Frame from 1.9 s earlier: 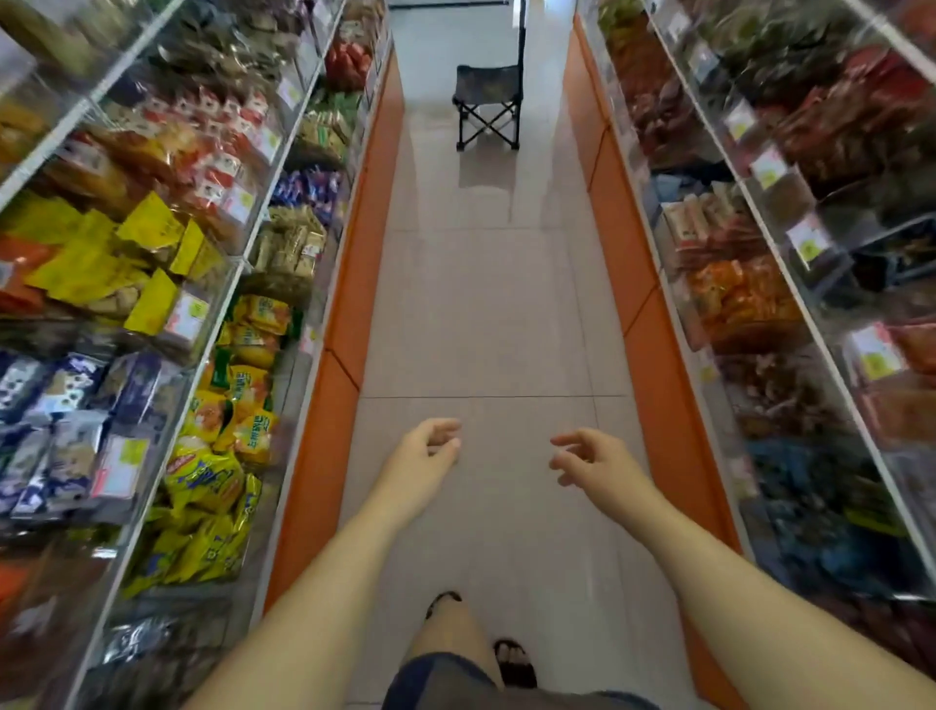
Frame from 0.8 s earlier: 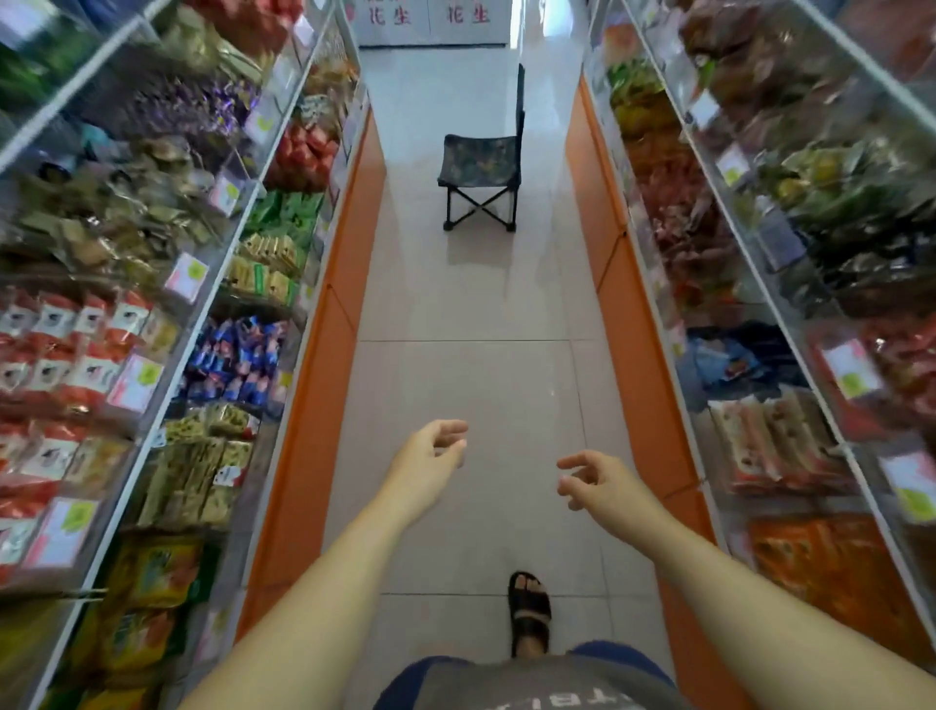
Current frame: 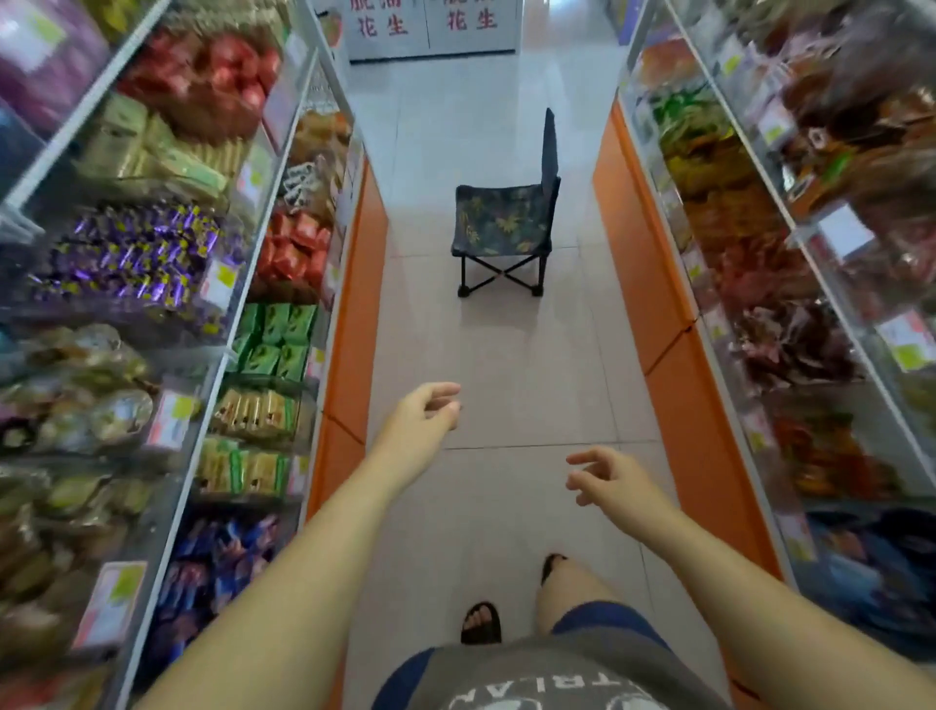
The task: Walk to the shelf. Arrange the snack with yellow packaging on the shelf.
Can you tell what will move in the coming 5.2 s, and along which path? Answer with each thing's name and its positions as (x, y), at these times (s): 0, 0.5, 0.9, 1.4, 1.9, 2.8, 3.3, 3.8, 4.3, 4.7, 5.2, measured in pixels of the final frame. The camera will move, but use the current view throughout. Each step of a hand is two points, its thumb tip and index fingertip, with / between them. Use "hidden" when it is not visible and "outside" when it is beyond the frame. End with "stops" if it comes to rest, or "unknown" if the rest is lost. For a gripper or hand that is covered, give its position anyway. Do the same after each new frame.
left hand: (452, 404)/(461, 388) (450, 220)/(454, 215) (406, 152)/(411, 149) (399, 34)/(403, 31) (345, 51)/(348, 52) (301, 32)/(300, 29) (329, 97)/(326, 104) (321, 147)/(318, 151) (328, 152)/(320, 150) (338, 156)/(320, 145) (342, 157)/(324, 146)
right hand: (570, 472)/(564, 459) (539, 201)/(534, 201) (478, 115)/(476, 118) (466, 90)/(467, 96) (386, 7)/(386, 16) (330, 31)/(329, 40) (332, 63)/(328, 72) (327, 135)/(328, 137) (341, 144)/(330, 147) (335, 120)/(327, 122) (331, 116)/(334, 120)

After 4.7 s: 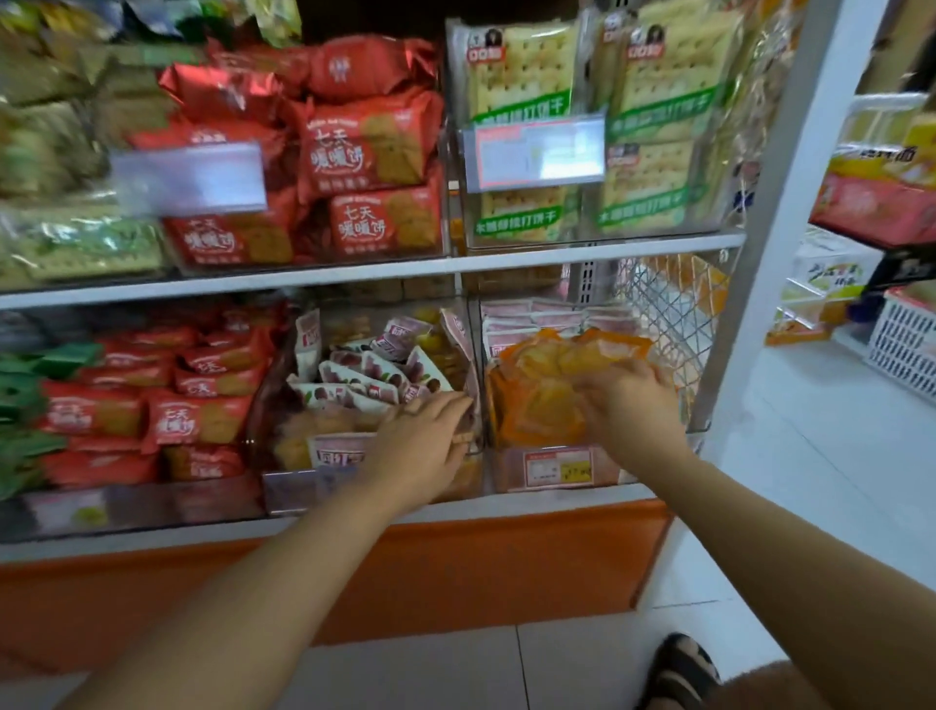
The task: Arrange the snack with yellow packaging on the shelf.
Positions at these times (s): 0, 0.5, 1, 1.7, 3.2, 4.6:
orange dried mango packet: (548, 392) (550, 383) (453, 322) (413, 359) hidden hidden
white and pink bayberry packet: hidden hidden hidden (361, 372) (410, 340) (527, 386)
white and pink bayberry packet: hidden hidden hidden hidden (512, 346) (580, 344)
left hand: (465, 433)/(473, 383) (462, 442)/(475, 393) (401, 387)/(410, 352) (400, 399)/(413, 389) (351, 344)/(356, 341) (497, 328)/(507, 271)
right hand: (582, 388)/(574, 376) (580, 376)/(579, 387) (490, 310)/(482, 318) (432, 356)/(424, 351) (539, 327)/(520, 328) (608, 373)/(614, 334)

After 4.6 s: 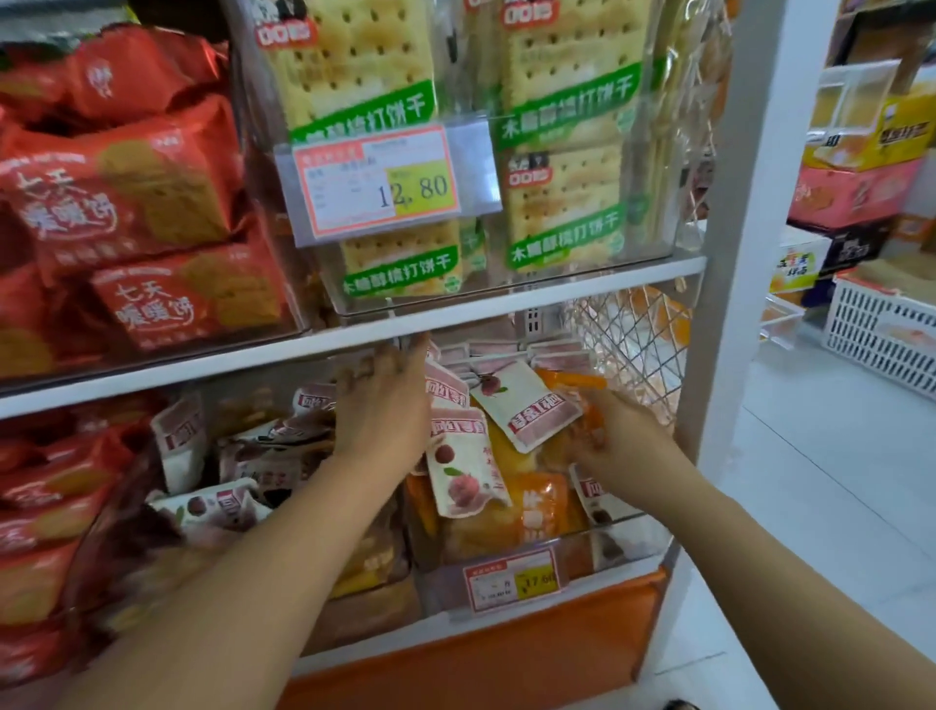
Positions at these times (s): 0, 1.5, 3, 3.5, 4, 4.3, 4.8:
white and pink bayberry packet: (464, 461) (472, 507) hidden hidden hidden hidden hidden
bunch of orange dried mango packets: (563, 410) (501, 414) (311, 425) (319, 450) (304, 440) (282, 467) (282, 467)
left hand: (418, 391)/(422, 319) (500, 477)/(480, 360) (279, 424)/(257, 384) (269, 440)/(242, 391) (357, 471)/(364, 435) (444, 434)/(461, 405) (453, 435)/(476, 432)
right hand: (561, 434)/(563, 382) (491, 449)/(519, 416) (336, 404)/(333, 400) (394, 431)/(381, 404) (491, 447)/(497, 394) (475, 446)/(448, 400) (517, 447)/(528, 395)

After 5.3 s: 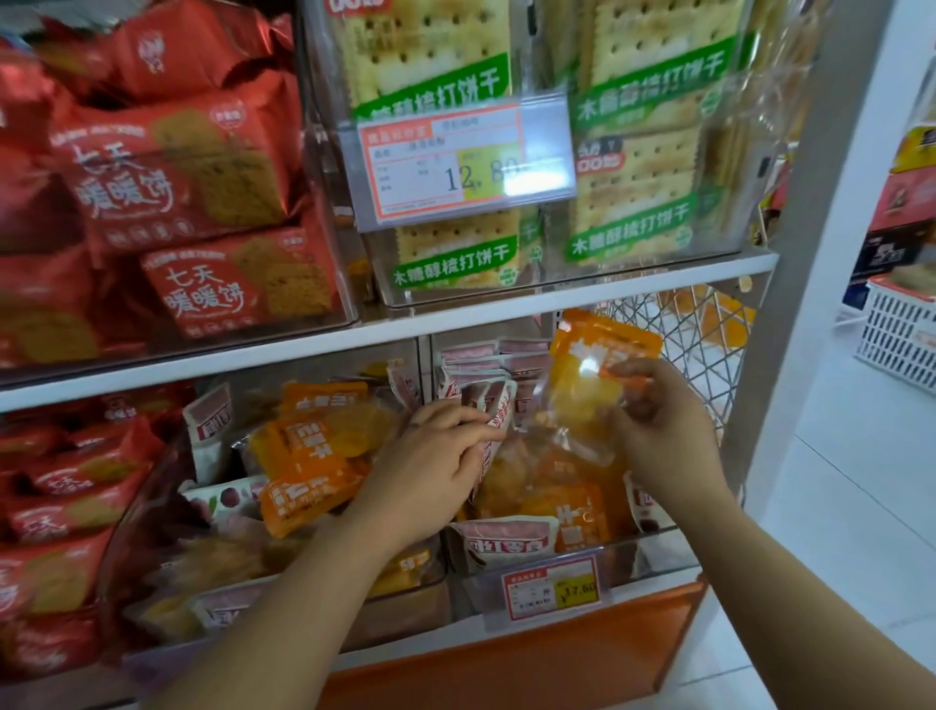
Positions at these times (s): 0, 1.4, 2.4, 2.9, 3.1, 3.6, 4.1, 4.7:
orange dried mango packet: (591, 381) (271, 473) (307, 474) stops
orange dried mango packet: (563, 505) (563, 505) (576, 498) (575, 500) (576, 468) (465, 467) (235, 469) (235, 469)
white and pink bayberry packet: hidden hidden hidden hidden hidden (506, 527) (506, 527) (533, 465)
left hand: (480, 432)/(509, 422) (208, 503)/(233, 457) (489, 495)/(505, 484) (482, 496)/(491, 502) (486, 502)/(492, 507) (473, 498)/(448, 382) (244, 476)/(250, 417) (451, 464)/(473, 428)
right hand: (604, 403)/(609, 372) (336, 467)/(309, 480) (559, 497)/(537, 449) (546, 498)/(579, 512) (584, 453)/(603, 459) (501, 480)/(499, 440) (462, 476)/(448, 451) (559, 419)/(560, 432)

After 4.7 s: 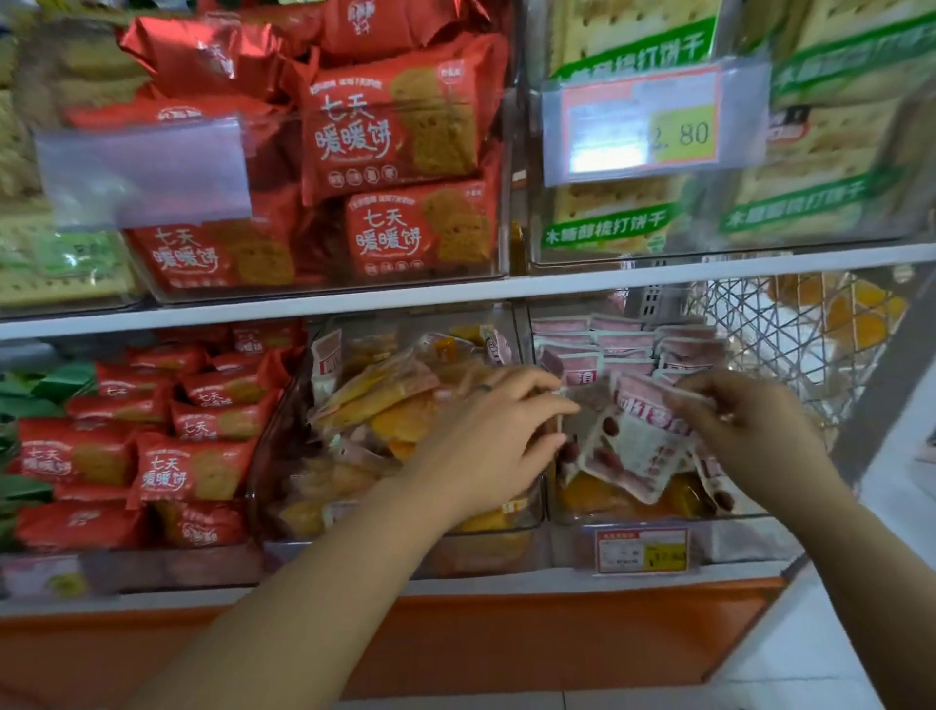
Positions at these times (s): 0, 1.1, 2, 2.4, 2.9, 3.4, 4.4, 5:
orange dried mango packet: (409, 420) (466, 393) (498, 378) (498, 378) (498, 378) (498, 378) (498, 378) hidden
white and pink bayberry packet: (638, 435) (722, 395) stops
orange dried mango packet: hidden (608, 486) (608, 486) (608, 486) (617, 488) (673, 400) (448, 404) (417, 394)
left hand: (565, 421)/(585, 392) (406, 355)/(409, 354) (566, 470)/(581, 448) (567, 474)/(577, 466) (570, 475)/(576, 469) (603, 427)/(577, 340) (436, 403)/(429, 368) (523, 427)/(520, 398)
right hand: (669, 394)/(669, 407) (631, 461)/(606, 448) (610, 498)/(594, 423) (600, 502)/(590, 396) (588, 469)/(588, 440) (659, 371)/(682, 343) (640, 491)/(620, 468) (617, 458)/(598, 410)

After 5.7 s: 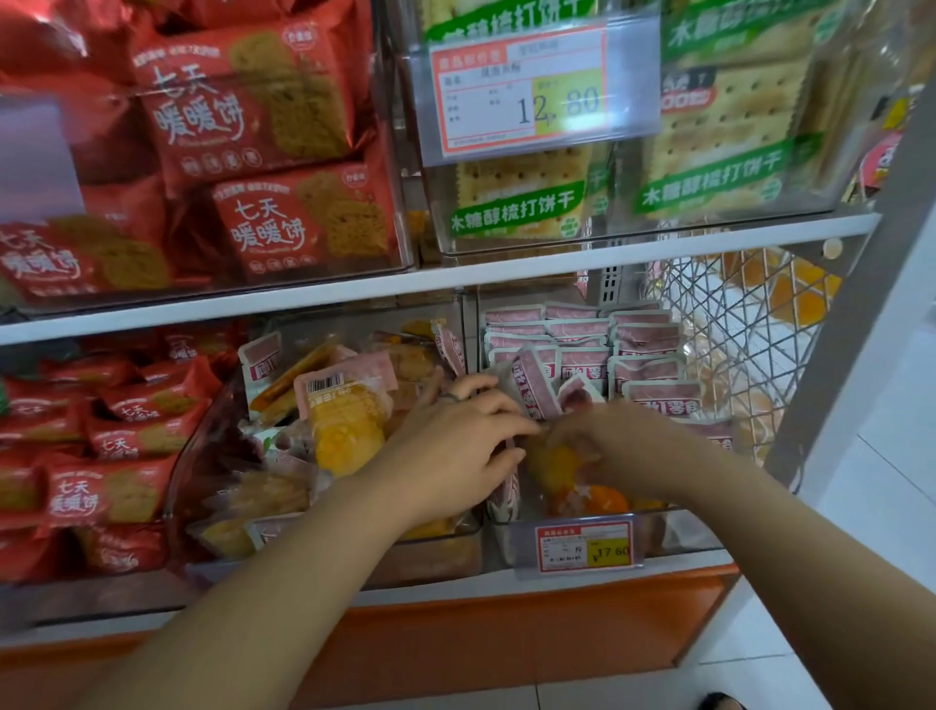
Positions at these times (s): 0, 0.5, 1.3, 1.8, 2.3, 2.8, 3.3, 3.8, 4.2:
orange dried mango packet: (563, 468) (619, 373) (369, 375) (355, 427) (364, 408) (292, 409) (286, 415) stops
white and pink bayberry packet: hidden hidden hidden hidden (559, 450) (569, 469) (619, 373) (688, 386) (691, 394)
left hand: (527, 440)/(548, 417) (545, 421)/(554, 359) (326, 370)/(282, 334) (326, 437)/(332, 366) (354, 411)/(346, 350) (414, 426)/(424, 396) (483, 398)/(505, 389) (583, 435)/(577, 390) (606, 468)/(563, 409)
right hand: (569, 463)/(528, 433) (660, 348)/(652, 327) (508, 395)/(500, 352) (465, 437)/(446, 397) (526, 459)/(536, 383) (542, 476)/(531, 419) (635, 363)/(654, 376) (710, 393)/(723, 393) (708, 396)/(724, 399)

